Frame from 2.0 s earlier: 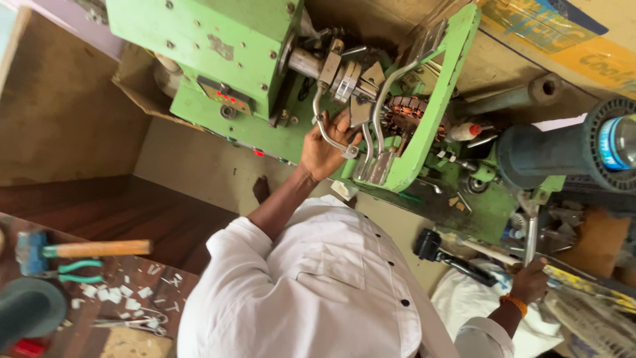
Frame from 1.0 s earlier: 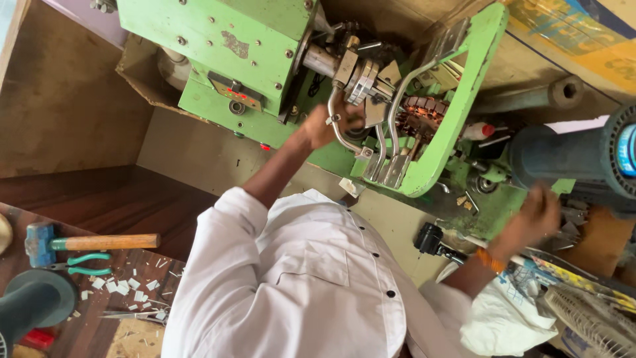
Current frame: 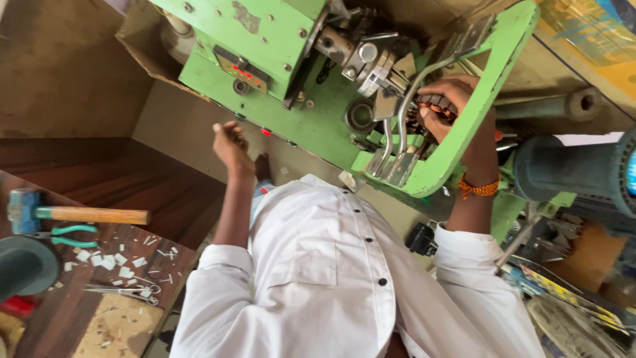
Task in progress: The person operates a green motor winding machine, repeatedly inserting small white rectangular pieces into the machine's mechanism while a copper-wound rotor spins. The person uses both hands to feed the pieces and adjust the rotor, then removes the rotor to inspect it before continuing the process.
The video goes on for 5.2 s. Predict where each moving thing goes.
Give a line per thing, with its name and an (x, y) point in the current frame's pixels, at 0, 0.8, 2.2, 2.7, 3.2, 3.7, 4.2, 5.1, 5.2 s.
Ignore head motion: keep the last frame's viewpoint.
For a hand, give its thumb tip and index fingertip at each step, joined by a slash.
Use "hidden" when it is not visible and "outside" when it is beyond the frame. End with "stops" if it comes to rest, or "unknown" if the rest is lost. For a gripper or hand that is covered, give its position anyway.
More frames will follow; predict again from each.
copper-wound rotor: (435, 109) (434, 107) (431, 114) (421, 107) (407, 102) stops
left hand: (215, 120)/(237, 122) (208, 117)/(222, 109) (246, 163)/(267, 158) (243, 147)/(247, 138) (237, 155)/(235, 147) (240, 154)/(237, 146) (245, 154)/(242, 147) (250, 155)/(246, 147) (250, 155)/(246, 146)
right hand: (424, 111)/(427, 91) (423, 109)/(428, 90) (503, 112)/(475, 80) (501, 110)/(469, 96) (480, 100)/(462, 114) stops

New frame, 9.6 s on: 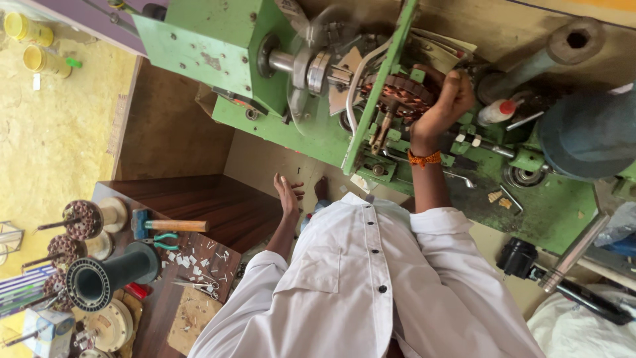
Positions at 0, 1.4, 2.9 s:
copper-wound rotor: (400, 95) (400, 95) (411, 88)
left hand: (282, 173)/(277, 169) (257, 175)/(259, 172) (357, 151)/(356, 131)
right hand: (455, 73)/(444, 91) (466, 70)/(453, 69) (487, 63)/(482, 58)

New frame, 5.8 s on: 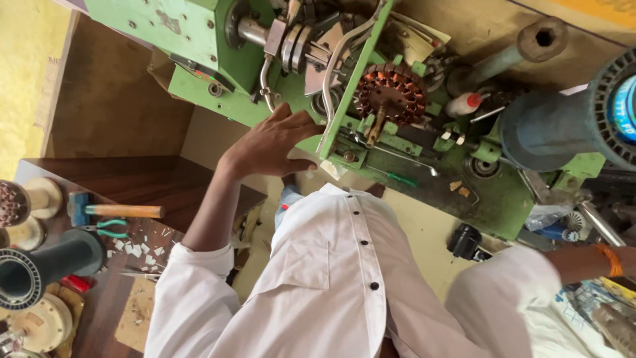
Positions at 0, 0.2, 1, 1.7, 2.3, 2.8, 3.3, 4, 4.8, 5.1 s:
copper-wound rotor: (390, 95) (390, 95) (397, 99) (390, 109) stops
small white plastic ring: hidden hidden hidden hidden (420, 121) (445, 109) (457, 103) (443, 112) (427, 99) (415, 104)
left hand: (313, 169)/(327, 129) (310, 170)/(324, 130) (309, 157)/(325, 129) (366, 119)/(389, 85) (361, 120)/(378, 89) (362, 118)/(376, 95) (362, 115)/(377, 91) (356, 114)/(374, 87) (365, 113)/(380, 92) (362, 115)/(381, 92)

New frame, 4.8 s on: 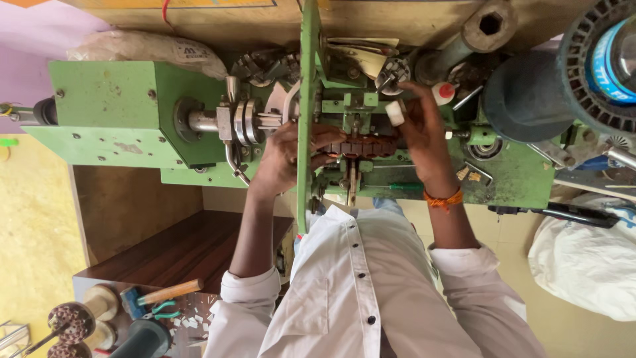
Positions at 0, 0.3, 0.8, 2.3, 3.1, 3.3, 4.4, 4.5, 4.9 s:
small white plastic ring: (396, 112) (382, 123) (385, 108) (365, 124) (351, 122) (352, 120) (354, 126) stops
left hand: (336, 159)/(341, 137) (333, 162)/(343, 137) (333, 163)/(341, 137) (328, 164)/(341, 137) (337, 151)/(346, 124) (337, 148)/(350, 128) (337, 144)/(353, 129) (339, 143)/(353, 130) (333, 144)/(350, 131)
right hand: (396, 117)/(397, 93) (400, 133)/(389, 111) (396, 123)/(392, 113) (383, 131)/(379, 142) (373, 130)/(369, 134) (371, 125)/(365, 131) (380, 132)/(374, 130) (371, 128)/(364, 134) (366, 129)/(357, 137)

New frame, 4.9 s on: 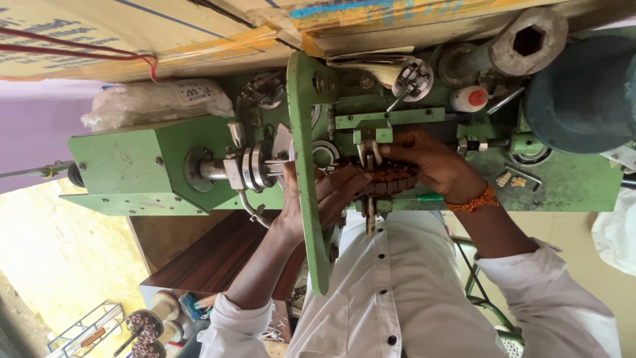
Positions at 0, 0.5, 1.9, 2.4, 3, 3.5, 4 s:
copper-wound rotor: (380, 179) (380, 175) (380, 174) (378, 177) (373, 162) (365, 166) (371, 142)
left hand: (346, 185)/(363, 177) (356, 185)/(362, 170) (352, 185)/(366, 151) (367, 180)/(360, 114) (361, 164)/(365, 120) (249, 222)/(234, 214) (320, 180)/(319, 171)
right hand: (385, 150)/(377, 157) (383, 155)/(370, 160) (377, 185)/(388, 125) (373, 167)/(384, 124) (373, 157)/(382, 116) (364, 182)/(367, 141) (375, 148)/(374, 107)

